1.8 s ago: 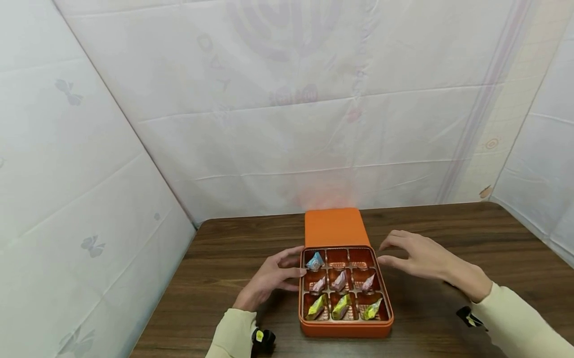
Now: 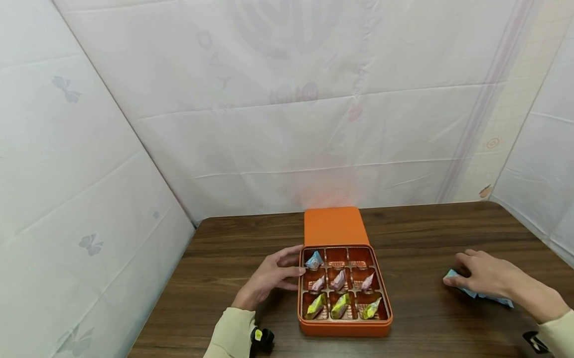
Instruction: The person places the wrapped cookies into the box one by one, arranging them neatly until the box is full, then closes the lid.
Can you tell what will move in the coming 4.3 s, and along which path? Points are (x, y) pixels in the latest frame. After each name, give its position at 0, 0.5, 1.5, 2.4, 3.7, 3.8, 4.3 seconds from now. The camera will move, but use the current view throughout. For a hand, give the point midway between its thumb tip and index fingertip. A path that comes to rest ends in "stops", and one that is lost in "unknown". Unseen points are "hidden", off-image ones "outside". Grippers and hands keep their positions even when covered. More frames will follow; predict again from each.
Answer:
blue wrapped cookie: (459, 282) (459, 281) (451, 273) (427, 259) (392, 246) (389, 246) hidden
right hand: (445, 276) (455, 283) (447, 276) (425, 266) (388, 252) (384, 251) unknown

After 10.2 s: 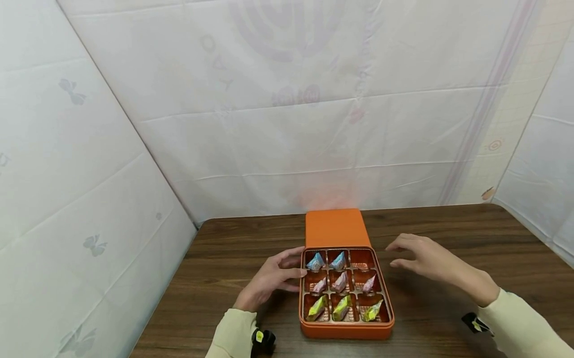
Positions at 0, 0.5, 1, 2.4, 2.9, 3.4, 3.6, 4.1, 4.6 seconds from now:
blue wrapped cookie: hidden (491, 298) (491, 298) hidden hidden (476, 279) (472, 278) (457, 268) (434, 259)
right hand: (382, 260) (405, 263) (427, 273) unknown

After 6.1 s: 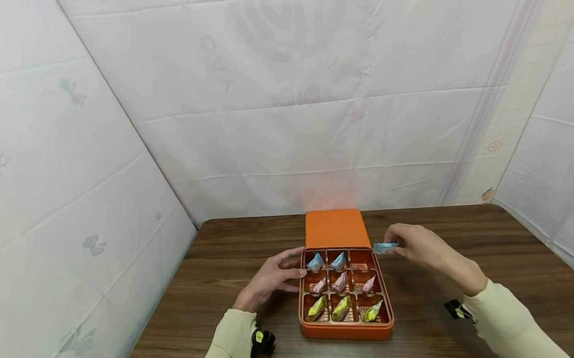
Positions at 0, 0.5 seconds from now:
blue wrapped cookie: (386, 247) (372, 250)
right hand: (382, 250) (367, 253)

